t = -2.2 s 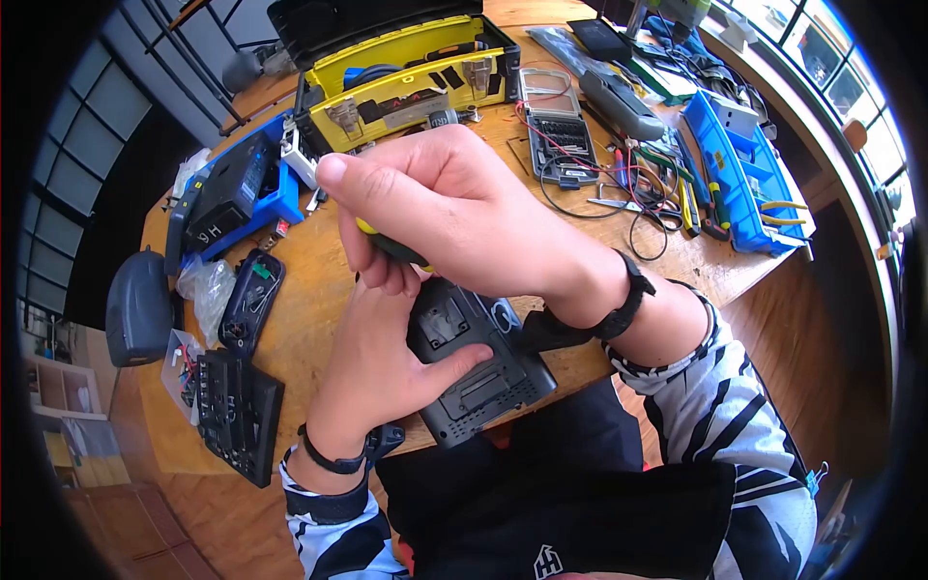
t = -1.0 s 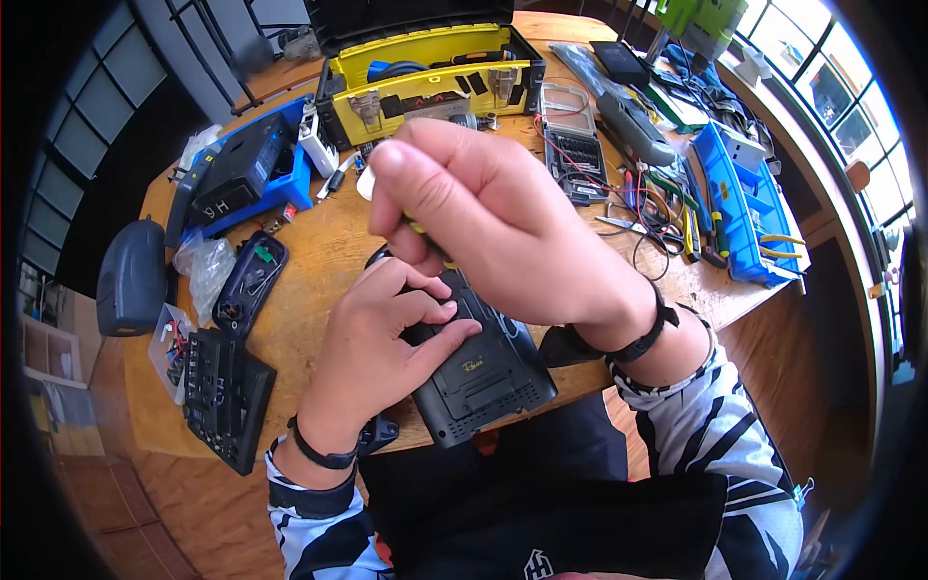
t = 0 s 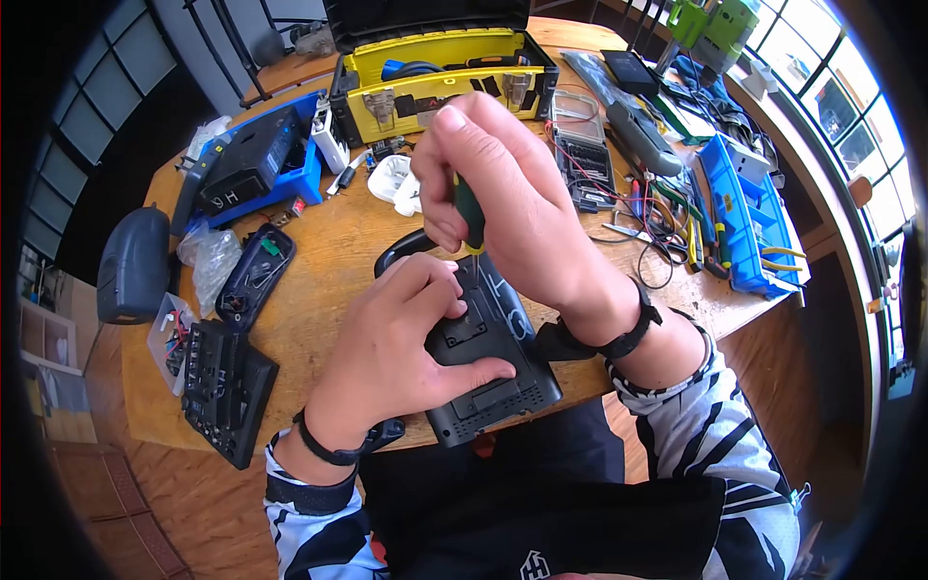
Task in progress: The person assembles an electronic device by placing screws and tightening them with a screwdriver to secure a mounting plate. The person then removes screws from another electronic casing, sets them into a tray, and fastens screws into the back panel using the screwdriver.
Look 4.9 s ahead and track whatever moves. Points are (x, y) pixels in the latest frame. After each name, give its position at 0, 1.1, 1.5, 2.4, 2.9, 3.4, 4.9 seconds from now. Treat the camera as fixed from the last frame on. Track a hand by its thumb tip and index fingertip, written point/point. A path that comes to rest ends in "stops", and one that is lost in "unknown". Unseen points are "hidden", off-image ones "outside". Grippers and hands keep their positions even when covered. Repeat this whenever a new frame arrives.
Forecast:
green and yellow screwdriver: (470, 215) (460, 209) (458, 202) (492, 203) (461, 239) (505, 226) hidden
left hand: (504, 369)/(458, 308) (480, 342)/(448, 311) (475, 332)/(444, 316) (476, 311)/(436, 317) (476, 306)/(438, 315) (468, 303)/(452, 295) (482, 401)/(485, 281)
right hand: (442, 113)/(429, 177) (446, 107)/(422, 163) (459, 111)/(431, 151) (512, 125)/(450, 160) (426, 206)/(446, 186) (519, 189)/(500, 171) (535, 228)/(546, 202)

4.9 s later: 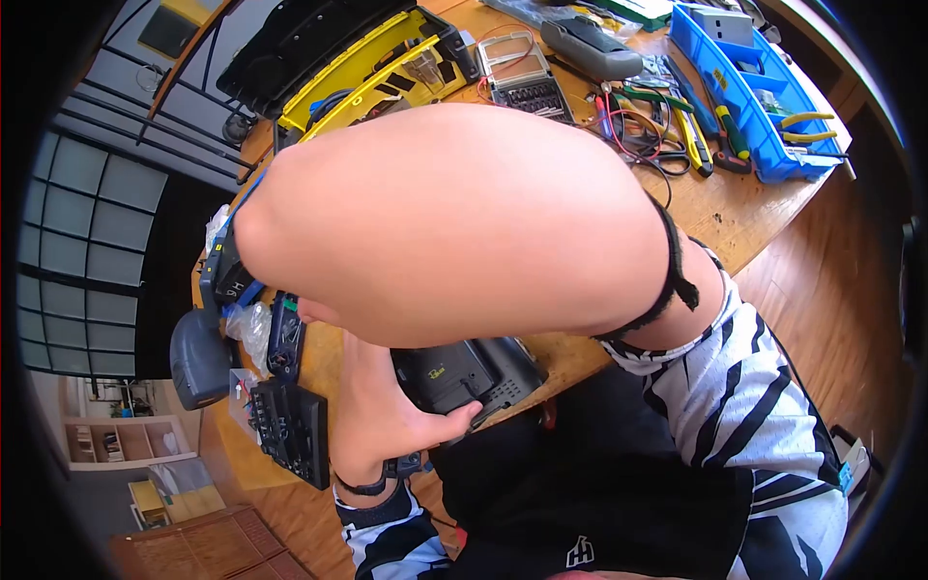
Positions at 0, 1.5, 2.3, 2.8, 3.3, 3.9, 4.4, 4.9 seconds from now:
black mounting plate with yellow logo: (438, 373) (451, 329) (474, 345) (464, 374) (468, 384) (512, 384) (516, 389) (466, 373)
left hand: (463, 400)/(414, 295) (384, 379)/(385, 283) (424, 398)/(391, 291) (433, 404)/(366, 314) (438, 400)/(362, 318) (480, 413)/(392, 331) (442, 377)/(381, 331) (423, 358)/(397, 325)
right hand: (355, 270)/(339, 249) (345, 228)/(320, 219) (357, 237)/(334, 224) (353, 238)/(333, 221) (365, 242)/(349, 223) (353, 223)/(336, 197) (319, 302)/(276, 283) (362, 254)/(357, 245)

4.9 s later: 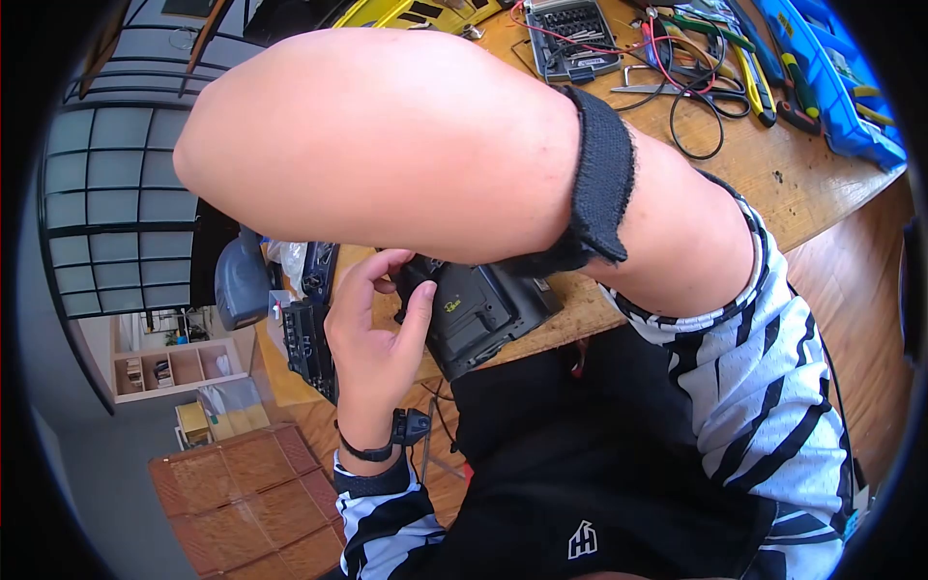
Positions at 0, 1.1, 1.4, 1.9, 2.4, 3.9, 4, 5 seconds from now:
green and yellow screwdriver: hidden (327, 223) (333, 219) (333, 221) (347, 226) (336, 214) (335, 210) (326, 216)
black mounting plate with yellow logo: (461, 307) (461, 307) (461, 307) (461, 307) (461, 307) (461, 307) (461, 307) (460, 281)
small black mounting bracket: (413, 271) (374, 285) (389, 304) (435, 333) stops
thin black pin: hidden (371, 284) (365, 269) (375, 260) (423, 303) hidden hidden hidden
left hand: (425, 288)/(399, 251) (372, 297)/(377, 290) (366, 288)/(374, 277) (372, 276)/(369, 259) (439, 282)/(431, 263) (295, 153)/(287, 148) (300, 152)/(290, 146) (502, 322)/(383, 227)
right hand: (316, 179)/(300, 171) (253, 210)/(266, 160) (261, 209)/(289, 154) (260, 216)/(282, 153) (266, 218)/(270, 162) (269, 212)/(282, 155) (280, 201)/(283, 148) (263, 213)/(273, 158)

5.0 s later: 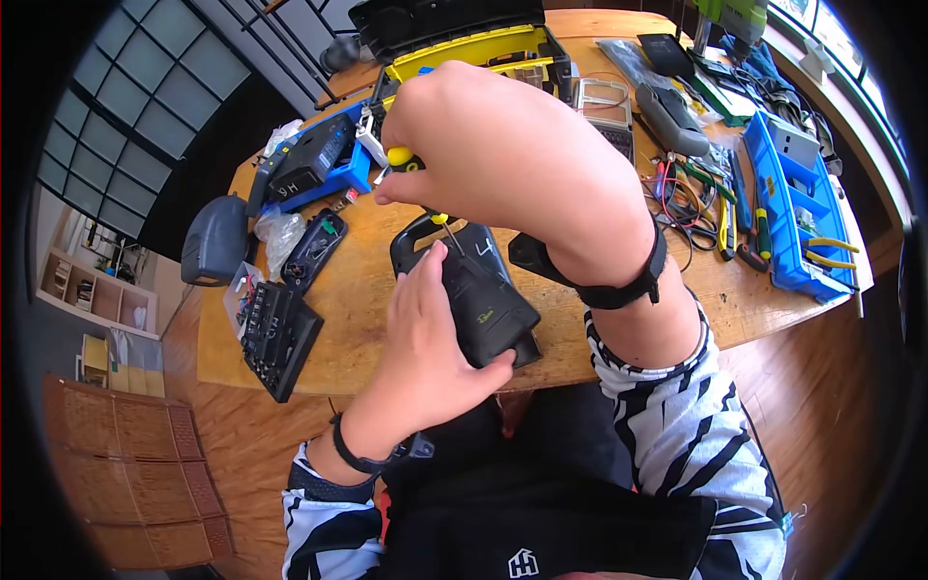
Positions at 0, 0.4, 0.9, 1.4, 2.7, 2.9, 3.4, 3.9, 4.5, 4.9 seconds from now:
green and yellow screwdriver: (435, 215) (430, 212) (430, 210) (436, 213) (431, 215) (435, 217) (440, 217) (401, 166) stops
small black mounting bracket: (445, 347) (445, 347) (419, 331) (398, 277) (450, 287) (451, 294) (454, 292) (446, 289) (443, 283) (452, 277)
left hand: (499, 354)/(439, 244) (458, 362)/(396, 262) (431, 345)/(416, 313) (402, 280)/(389, 261) (457, 308)/(439, 272) (459, 312)/(441, 266) (458, 309)/(446, 271) (460, 298)/(446, 274) (457, 298)/(444, 265) (481, 328)/(445, 258)

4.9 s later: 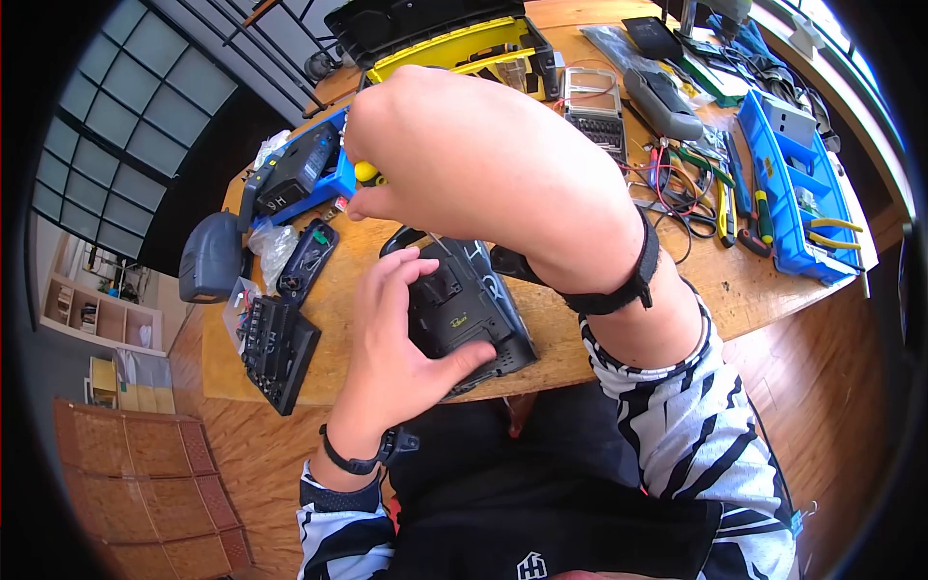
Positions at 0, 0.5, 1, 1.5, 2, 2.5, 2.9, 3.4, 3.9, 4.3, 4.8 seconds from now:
green and yellow screwdriver: (371, 175) (366, 178) hidden hidden hidden hidden hidden hidden hidden (380, 180) (397, 215)
black mounting plate with yellow logo: (455, 315) (449, 317) (420, 313) (417, 286) (433, 317) (409, 326) (411, 332) (451, 331) (451, 331) (442, 329) (440, 329)
left hand: (472, 334)/(430, 265) (469, 351)/(438, 260) (434, 350)/(403, 255) (395, 316)/(404, 247) (444, 352)/(403, 249) (415, 346)/(398, 263) (422, 348)/(392, 267) (472, 330)/(430, 257) (437, 245)/(431, 238) (445, 259)/(439, 247) (457, 277)/(434, 244)
right hand: (359, 197)/(394, 157) (402, 193)/(394, 160) (390, 174)/(395, 173) (479, 238)/(490, 229) (526, 278)/(548, 260) (549, 277)/(576, 250) (541, 294)/(577, 259) (454, 347)/(484, 303) (396, 223)/(429, 195) (376, 192)/(388, 175) (361, 198)/(389, 165)

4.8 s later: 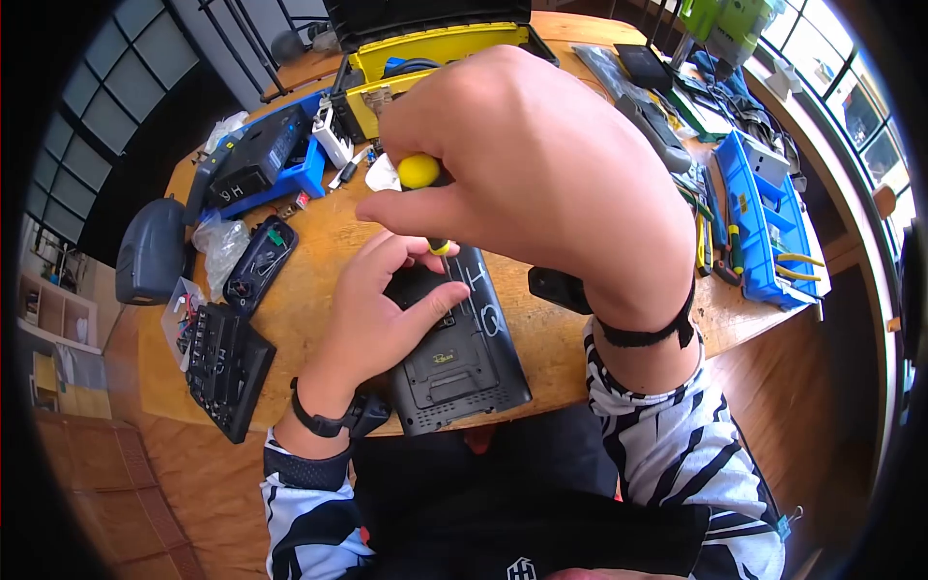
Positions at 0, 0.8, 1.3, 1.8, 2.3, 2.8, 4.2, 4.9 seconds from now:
green and yellow screwdriver: (434, 225) (416, 208) (434, 220) (406, 213) (441, 207) (468, 207) (440, 200) (435, 223)
left hand: (462, 297)/(438, 258) (458, 278)/(446, 258) (455, 265)/(440, 258) (440, 255)/(453, 258) (447, 259)/(458, 267) (453, 264)/(461, 267) (449, 260)/(450, 252) (456, 263)/(460, 262)
right hand: (389, 198)/(429, 162) (405, 211)/(418, 150) (427, 196)/(412, 157) (406, 200)/(390, 159) (453, 195)/(426, 156) (456, 224)/(442, 171) (422, 213)/(427, 167) (411, 195)/(444, 157)

